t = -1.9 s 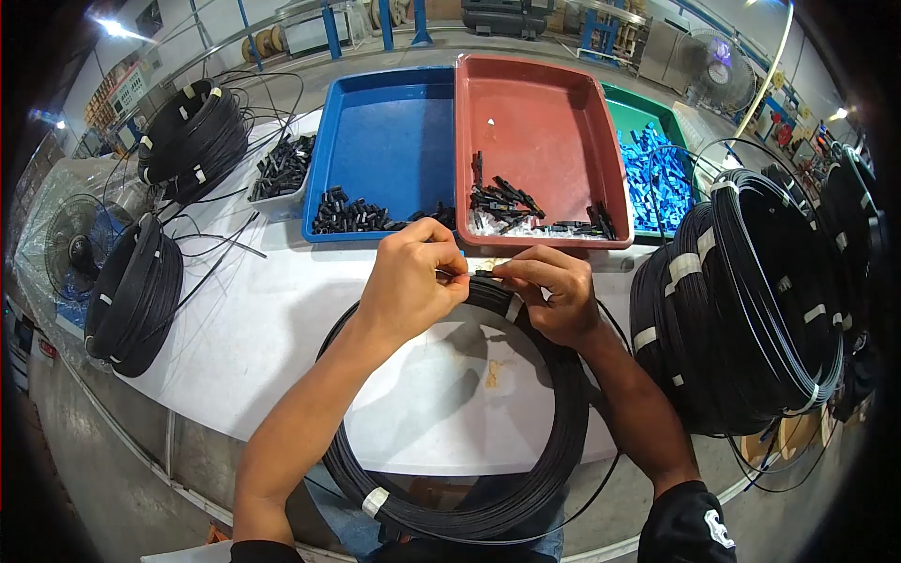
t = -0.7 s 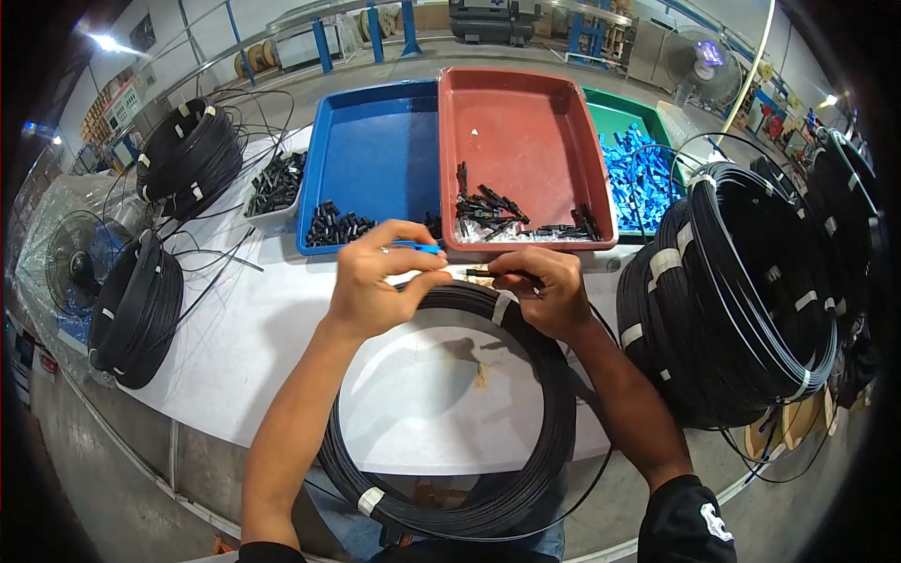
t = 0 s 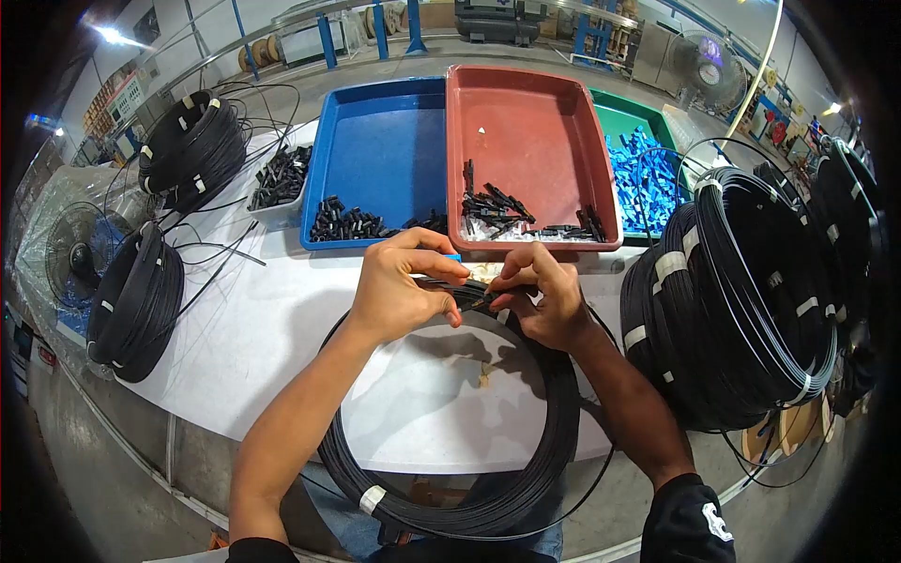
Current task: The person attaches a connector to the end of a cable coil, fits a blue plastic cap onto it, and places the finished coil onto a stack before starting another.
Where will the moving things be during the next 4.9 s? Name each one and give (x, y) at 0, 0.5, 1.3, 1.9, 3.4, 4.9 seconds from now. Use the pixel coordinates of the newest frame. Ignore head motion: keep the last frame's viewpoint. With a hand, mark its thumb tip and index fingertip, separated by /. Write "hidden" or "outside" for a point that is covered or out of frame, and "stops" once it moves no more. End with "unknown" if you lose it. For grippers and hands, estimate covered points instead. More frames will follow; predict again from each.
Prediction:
taped black cable coil: (449, 410) (445, 410) (447, 411) (448, 412) (439, 410) (374, 472)
blue plastic cap: (453, 258) (426, 239) (434, 273) (443, 277) (471, 289) hidden
black connector body: (481, 298) (495, 260) (488, 269) (480, 279) (491, 288) hidden
left hand: (456, 302)/(467, 272) (421, 257)/(426, 252) (440, 287)/(443, 257) (440, 287)/(438, 270) (454, 289)/(455, 251) (255, 520)/(259, 496)
right hand: (499, 293)/(508, 272) (509, 267)/(520, 262) (505, 274)/(510, 266) (499, 284)/(502, 275) (497, 290)/(509, 273) outside/(317, 487)

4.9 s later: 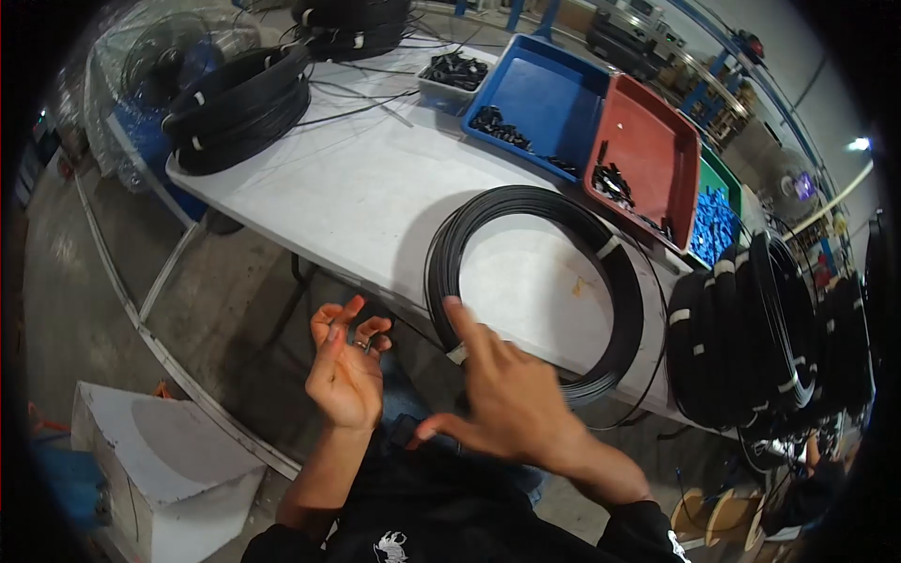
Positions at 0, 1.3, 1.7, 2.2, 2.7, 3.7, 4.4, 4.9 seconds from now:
taped black cable coil: (535, 293) (240, 298) hidden (238, 328) (524, 275) (513, 279) (530, 295) (530, 315)
left hand: (325, 332)/(339, 310) (189, 420)/(232, 372) (141, 390)/(203, 325) (122, 405)/(138, 371) (412, 279)/(392, 235) (450, 242)/(430, 179) (485, 222)/(505, 172) (516, 236)/(541, 187)
right hand: (425, 422)/(461, 297) (197, 442)/(293, 108) unknown

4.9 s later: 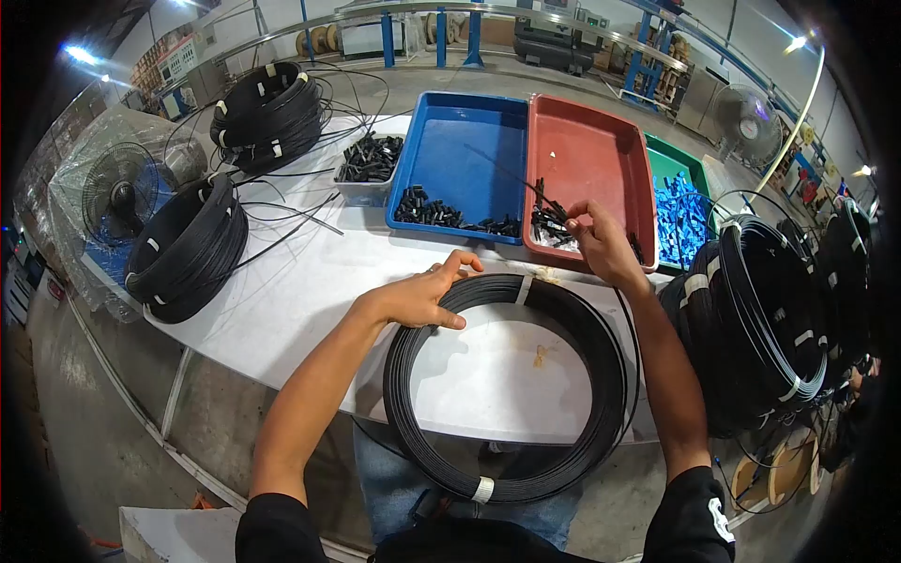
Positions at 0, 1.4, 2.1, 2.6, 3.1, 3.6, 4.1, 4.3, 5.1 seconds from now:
small black connector boot: hidden hidden hidden hidden hidden (454, 203) (478, 174) (504, 186) (505, 212)
left hand: (460, 329)/(475, 267) (393, 193)/(402, 181) (410, 189)/(427, 191) (429, 194)/(460, 181) (427, 199)/(433, 194) (451, 207)/(460, 200) (477, 160)/(488, 169) (499, 177)/(503, 181) (501, 217)/(498, 203)
right hand: (570, 225)/(575, 219) (531, 231)/(531, 222) (552, 230)/(545, 216) (544, 233)/(543, 225) (542, 230)/(540, 215) (535, 225)/(537, 215) (536, 221)/(541, 216) (544, 213)/(547, 207) (536, 225)/(535, 217)

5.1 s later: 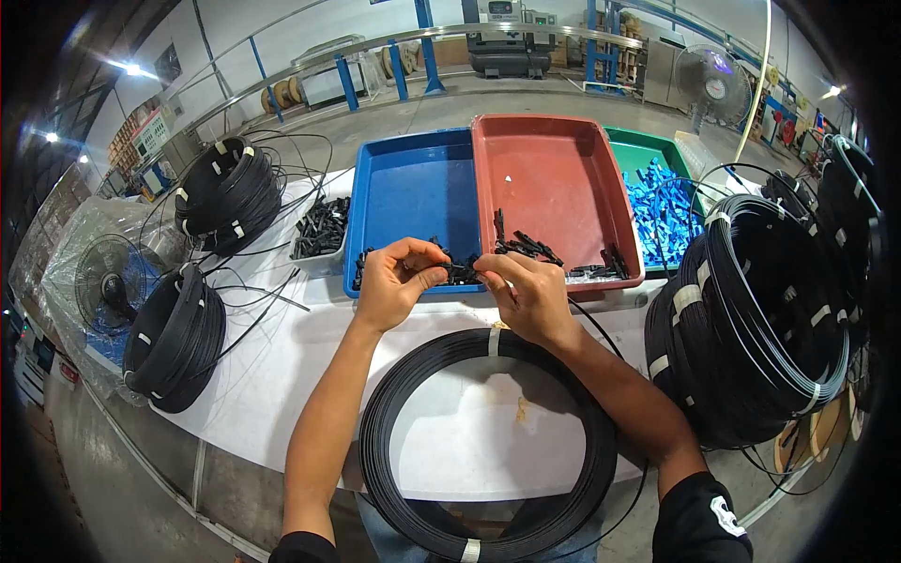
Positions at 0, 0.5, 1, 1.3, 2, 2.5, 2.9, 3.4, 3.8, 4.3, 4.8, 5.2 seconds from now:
taped black cable coil: (489, 445) (488, 449) (499, 449) (501, 447) (503, 446) (505, 446) (499, 447) (508, 449) (509, 449) (493, 448) (488, 449) (486, 450)
small black connector boot: (450, 267) (470, 276) hidden hidden hidden hidden hidden hidden hidden hidden hidden hidden
black connector body: hidden hidden hidden hidden hidden hidden hidden hidden (602, 241) (496, 250) (443, 297) (442, 298)
left hand: (447, 274)/(441, 260) (456, 290)/(456, 266) (415, 258)/(427, 217) (516, 242)/(538, 240) (550, 235)/(564, 238) (548, 251)/(562, 242) (570, 234)/(591, 218) (584, 274)/(602, 260) (583, 252)/(606, 240) (492, 260)/(487, 216) (448, 304)/(432, 268) (444, 307)/(432, 267)
right hand: (487, 274)/(484, 266) (477, 285)/(477, 264) (468, 327)/(462, 318) (468, 335)/(460, 327) (469, 333)/(468, 325) (476, 331)/(463, 325) (475, 330)/(464, 324) (465, 322)/(441, 303) (466, 323)/(442, 307) (478, 331)/(472, 325) stops

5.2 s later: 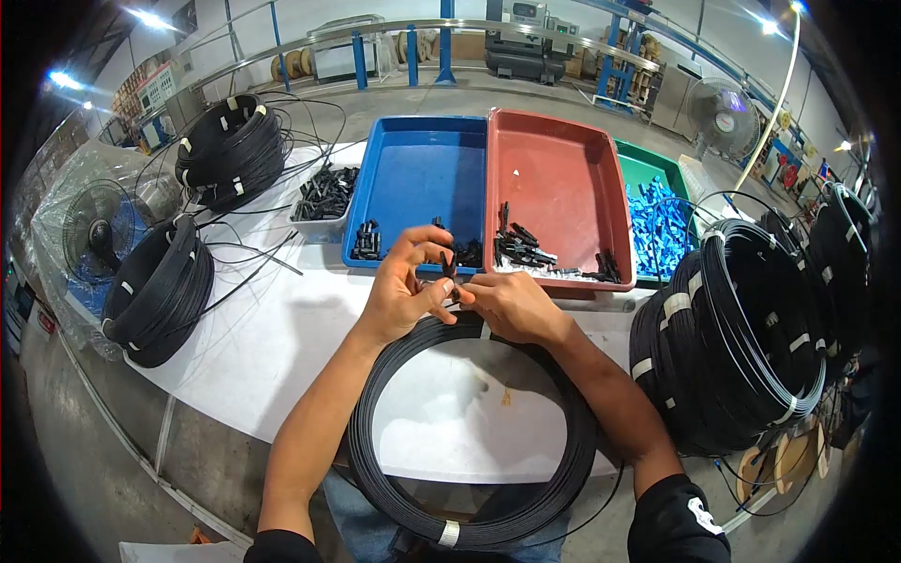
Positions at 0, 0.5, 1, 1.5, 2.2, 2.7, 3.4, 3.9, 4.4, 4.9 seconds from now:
black connector body: (449, 272) (440, 273) (445, 271) hidden hidden (510, 247) (451, 261) (449, 260) (448, 273) (446, 281)
left hand: (450, 280)/(443, 240) (429, 277)/(435, 255) (436, 275)/(443, 251) (528, 225)/(546, 225) (609, 260)/(625, 253) (506, 251)/(507, 223) (449, 273)/(440, 242) (444, 271)/(439, 248) (444, 278)/(449, 263) (446, 283)/(453, 272)
right hand: (473, 306)/(469, 300) (483, 278)/(483, 270) (482, 275)/(475, 267) (473, 299)/(466, 291) (469, 301)/(451, 284) (478, 305)/(473, 299) (480, 291)/(473, 285) (482, 270)/(483, 261) (481, 270)/(479, 263) (475, 277)/(482, 274)

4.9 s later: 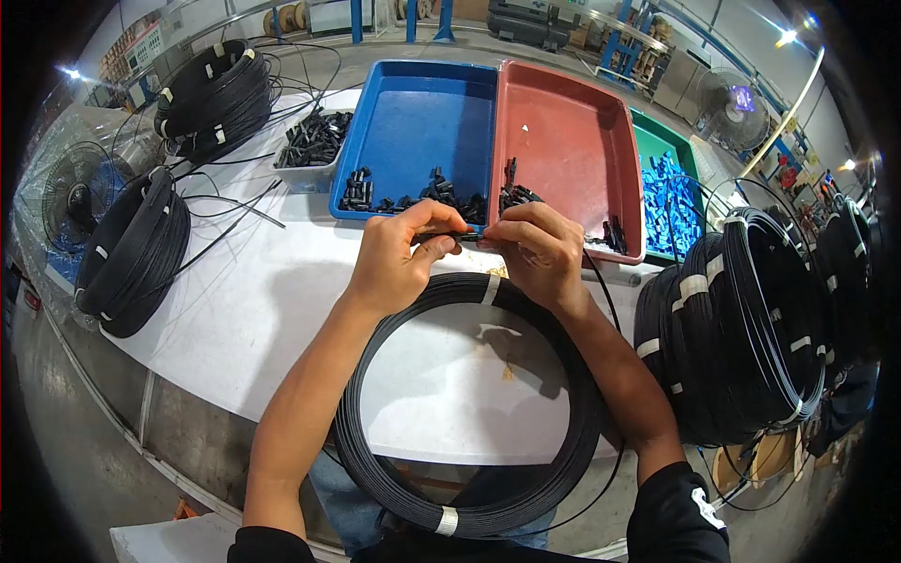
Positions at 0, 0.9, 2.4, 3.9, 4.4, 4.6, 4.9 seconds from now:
left hand: (451, 240)/(460, 228) (451, 228)/(459, 219) (435, 220)/(443, 218) (430, 225)/(436, 228) (447, 246)/(447, 216) (454, 254)/(428, 195) (456, 253)/(429, 215)
right hand: (484, 236)/(494, 232) (479, 234)/(483, 225) (475, 236)/(477, 222) (470, 249)/(472, 240) (492, 256)/(480, 253) (495, 266)/(484, 255) (498, 256)/(480, 243)

